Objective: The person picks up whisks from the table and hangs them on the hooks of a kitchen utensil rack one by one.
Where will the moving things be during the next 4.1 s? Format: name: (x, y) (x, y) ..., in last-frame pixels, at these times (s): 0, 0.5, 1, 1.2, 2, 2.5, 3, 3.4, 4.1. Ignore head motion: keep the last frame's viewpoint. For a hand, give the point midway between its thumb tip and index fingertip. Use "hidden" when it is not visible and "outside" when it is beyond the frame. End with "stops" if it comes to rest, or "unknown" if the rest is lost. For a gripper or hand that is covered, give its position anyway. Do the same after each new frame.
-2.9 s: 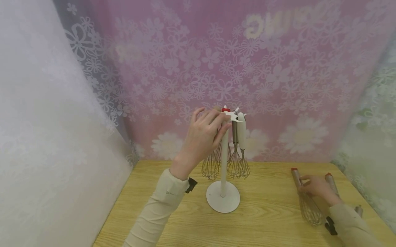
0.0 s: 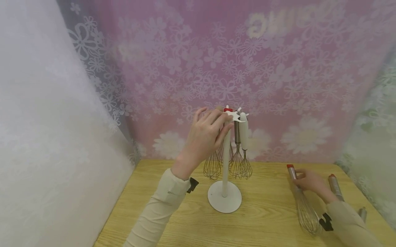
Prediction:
steel whisk with red cap: (300, 196) (300, 193) (296, 185) (293, 178) (283, 172) (277, 172) (271, 168) (269, 165) (264, 159)
right hand: (297, 175) (296, 171) (293, 164) (293, 160) (287, 155) (282, 155) (277, 151) (274, 147) (267, 141)

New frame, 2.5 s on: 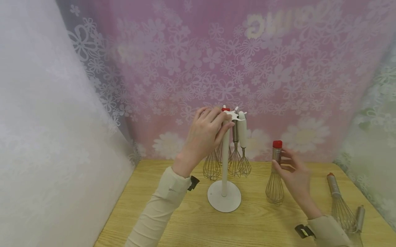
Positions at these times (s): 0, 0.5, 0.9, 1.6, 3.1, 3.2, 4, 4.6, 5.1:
steel whisk with red cap: (275, 172) (270, 167) (268, 164) (263, 159) (249, 153) (249, 153) (243, 152) stops
right hand: (280, 155) (275, 151) (272, 147) (266, 140) (249, 133) (249, 133) (246, 134) stops

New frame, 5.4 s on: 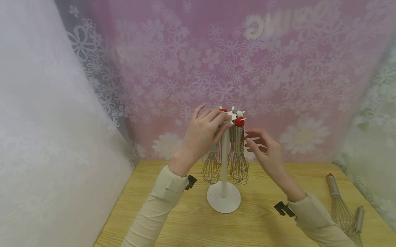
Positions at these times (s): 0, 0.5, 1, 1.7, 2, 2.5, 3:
right hand: (251, 136) (253, 136) (262, 138) (297, 140) (308, 143) (328, 150) (332, 162)

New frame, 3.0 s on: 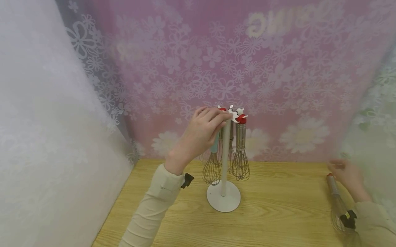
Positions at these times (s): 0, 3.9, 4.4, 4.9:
larger steel whisk with red cap: (337, 200) (319, 208) (313, 208) (307, 208)
right hand: (332, 162) (314, 187) unknown

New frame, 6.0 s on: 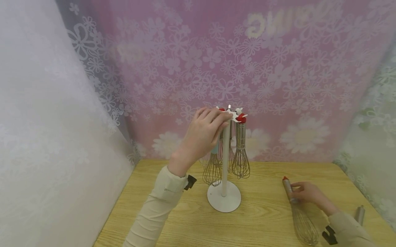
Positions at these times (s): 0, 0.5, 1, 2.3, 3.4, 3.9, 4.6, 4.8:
larger steel whisk with red cap: (296, 209) (292, 210) (289, 210) (288, 205) (283, 190) (277, 184) (270, 181) (269, 179)
right hand: (293, 189) (289, 189) (287, 189) (284, 183) (283, 169) (280, 163) (275, 161) (274, 160)

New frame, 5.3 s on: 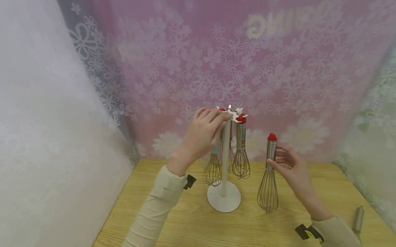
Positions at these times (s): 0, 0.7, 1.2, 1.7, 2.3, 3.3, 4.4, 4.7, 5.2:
larger steel whisk with red cap: (270, 172) (263, 163) (257, 158) (255, 157) (248, 156) (241, 152) (240, 152) stops
right hand: (275, 153) (267, 144) (258, 139) (253, 138) (247, 139) (243, 139) (243, 139) (244, 139) (254, 138)

